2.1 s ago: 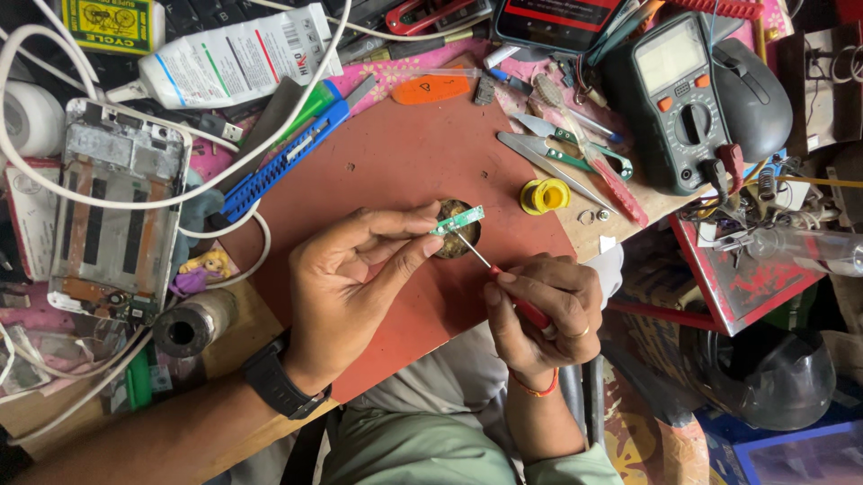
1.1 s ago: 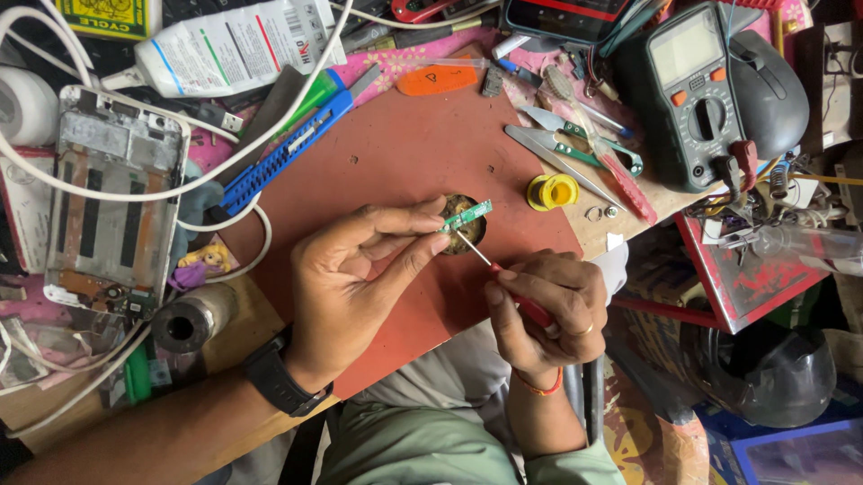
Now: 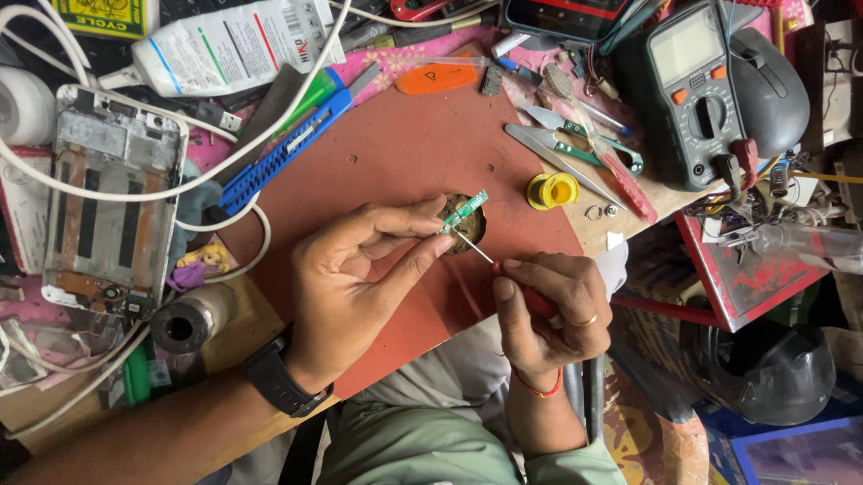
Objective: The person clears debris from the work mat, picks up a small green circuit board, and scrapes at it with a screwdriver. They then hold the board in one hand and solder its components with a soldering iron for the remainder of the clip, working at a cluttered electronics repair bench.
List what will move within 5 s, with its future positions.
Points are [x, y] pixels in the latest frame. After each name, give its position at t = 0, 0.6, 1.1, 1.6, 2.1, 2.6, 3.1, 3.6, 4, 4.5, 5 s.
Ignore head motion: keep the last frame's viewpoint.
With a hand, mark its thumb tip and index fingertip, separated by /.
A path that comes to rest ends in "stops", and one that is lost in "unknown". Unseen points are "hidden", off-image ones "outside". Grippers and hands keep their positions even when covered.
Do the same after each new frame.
small green circuit board: [464, 212] [453, 206] [465, 210] [450, 200] [458, 204] [465, 204] [451, 198] stops
red-handled screwdriver: [507, 276] [509, 214] stops
orange and yellow soldering iron: hidden hidden hidden hidden [727, 252] [714, 267] [636, 301] [618, 295] stops
left hand: [436, 247]/[436, 224] [423, 238]/[419, 214] [434, 238]/[433, 214] [423, 228]/[415, 205] [426, 232]/[420, 210] [437, 231]/[429, 213] [429, 233]/[418, 225] [431, 240]/[418, 231] stops
right hand: [506, 271]/[523, 269] [588, 225]/[622, 233] unknown

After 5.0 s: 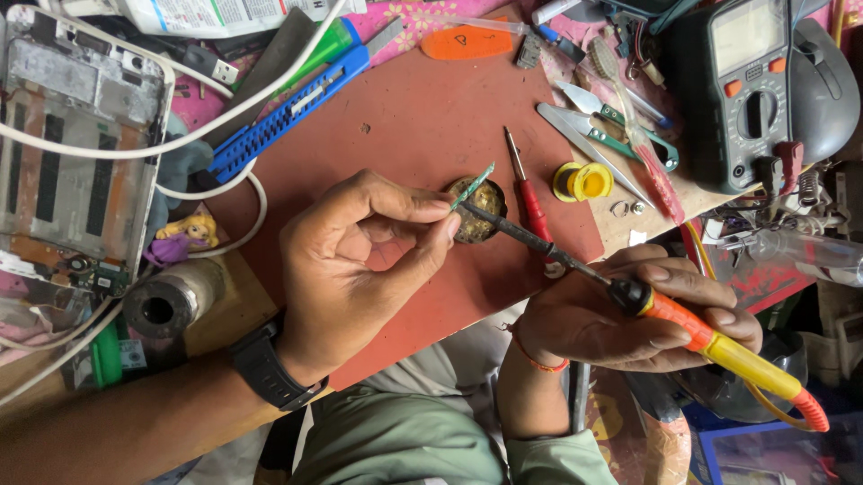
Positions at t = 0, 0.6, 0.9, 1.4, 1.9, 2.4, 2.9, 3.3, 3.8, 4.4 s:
small green circuit board: [473, 186] [475, 186] [475, 187] [475, 188] [475, 188] [460, 235] [468, 228] [469, 239] [457, 237] [468, 235]
orange and yellow soldering iron: [632, 295] [631, 295] [629, 295] [630, 296] [629, 297] [649, 294] [661, 295] [662, 301] [640, 248] [643, 280]
round metal flux tin: [473, 209] [473, 209] [473, 209] [473, 209] [473, 209] [473, 207] [470, 193] [467, 169] stops
left hand: [447, 228]/[439, 212] [447, 228]/[437, 207] [447, 230]/[439, 210] [446, 231]/[438, 211] [445, 231]/[438, 211] [428, 255]/[429, 233] [436, 238]/[429, 232] [435, 259]/[436, 240] [422, 254]/[426, 234] [432, 246]/[439, 223]
right hand: [689, 327]/[730, 307] [687, 324]/[737, 304] [687, 324]/[727, 305] [688, 327]/[716, 307] [685, 327]/[719, 306] [717, 344]/[724, 298] [720, 334]/[735, 295] [705, 333]/[744, 303] [679, 277]/[723, 255] [726, 354]/[829, 329]

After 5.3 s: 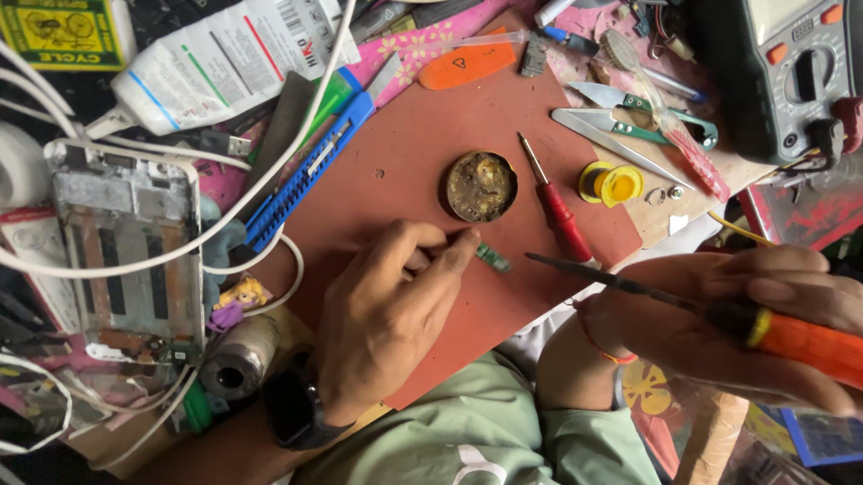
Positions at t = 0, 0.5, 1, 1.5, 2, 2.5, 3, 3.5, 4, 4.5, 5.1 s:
orange and yellow soldering iron: [739, 321] [768, 318] [688, 328] [661, 334] [658, 334] [662, 332] [663, 334] [663, 337] stops
left hand: [454, 269]/[472, 234] [492, 268]/[473, 248] [461, 275]/[455, 252] [462, 272]/[455, 258] stops
right hand: [803, 390]/[843, 323] [808, 320]/outside [766, 408]/[775, 297] [733, 417]/[757, 340] [733, 409]/[747, 331] [736, 407]/[757, 328] [735, 409]/[749, 329] [740, 418]/[781, 331] [753, 424]/[837, 366] [744, 422]/[810, 353] [743, 415]/[812, 350]

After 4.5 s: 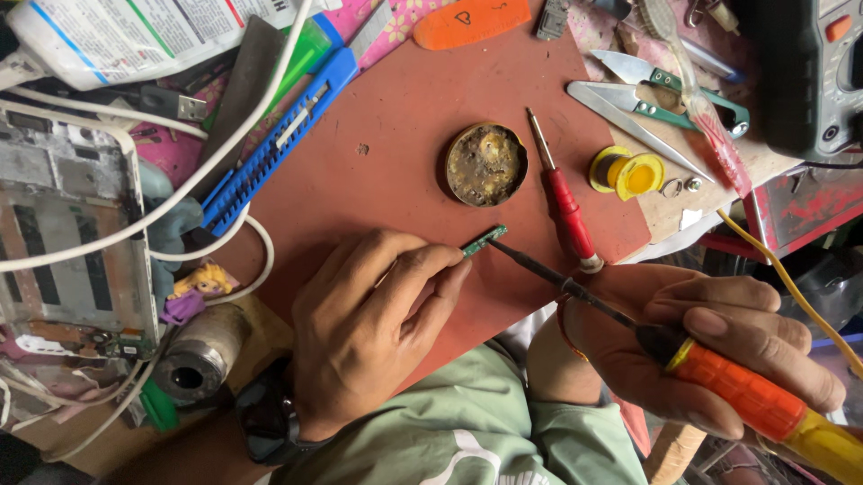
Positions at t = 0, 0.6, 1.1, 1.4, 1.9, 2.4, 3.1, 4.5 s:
right hand: [741, 432]/[814, 363] [742, 426]/[819, 361] [746, 433]/[828, 367] [746, 426]/[833, 370] [743, 424]/[744, 352] [744, 422]/[759, 348] [740, 422]/[742, 350] [742, 418]/[749, 354]

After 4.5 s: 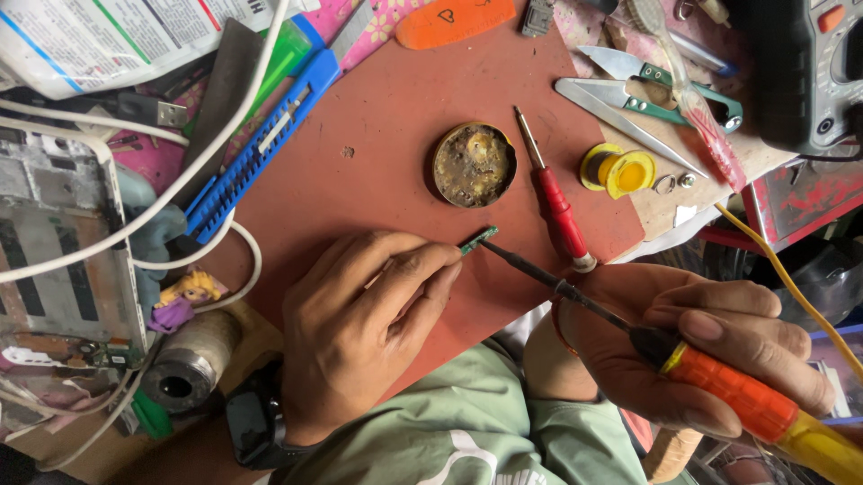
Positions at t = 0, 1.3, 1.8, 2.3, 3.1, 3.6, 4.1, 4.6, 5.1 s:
right hand: [737, 418]/[744, 351] [738, 418]/[736, 352] [738, 417]/[747, 354] [741, 416]/[787, 350] [739, 417]/[743, 355] [739, 415]/[744, 352] [739, 414]/[730, 352] [743, 418]/[732, 354] [744, 415]/[751, 352]

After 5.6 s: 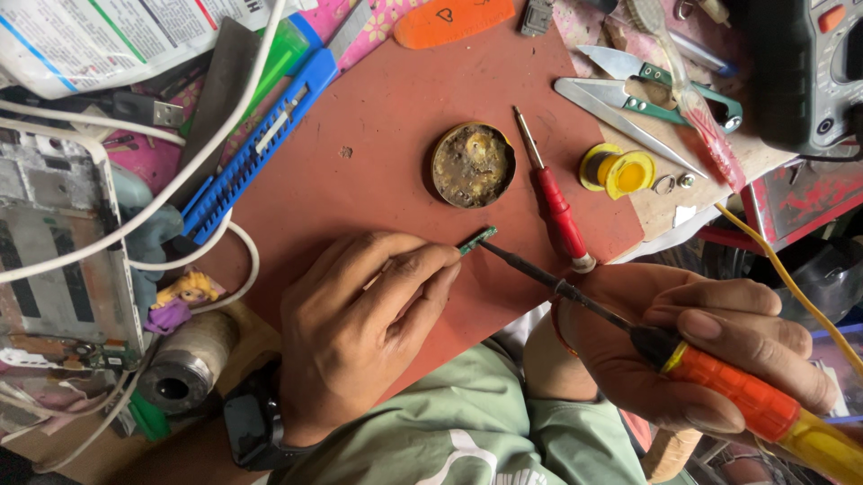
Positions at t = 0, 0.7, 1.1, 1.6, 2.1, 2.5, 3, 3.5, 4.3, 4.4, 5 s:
right hand: [740, 412]/[733, 352] [740, 412]/[764, 354] [742, 414]/[745, 349] [739, 413]/[760, 352] [745, 418]/[763, 352] [739, 413]/[756, 352] [741, 410]/[755, 349] [744, 412]/[745, 353] [748, 417]/[755, 357] [745, 415]/[756, 353] [741, 413]/[727, 361]

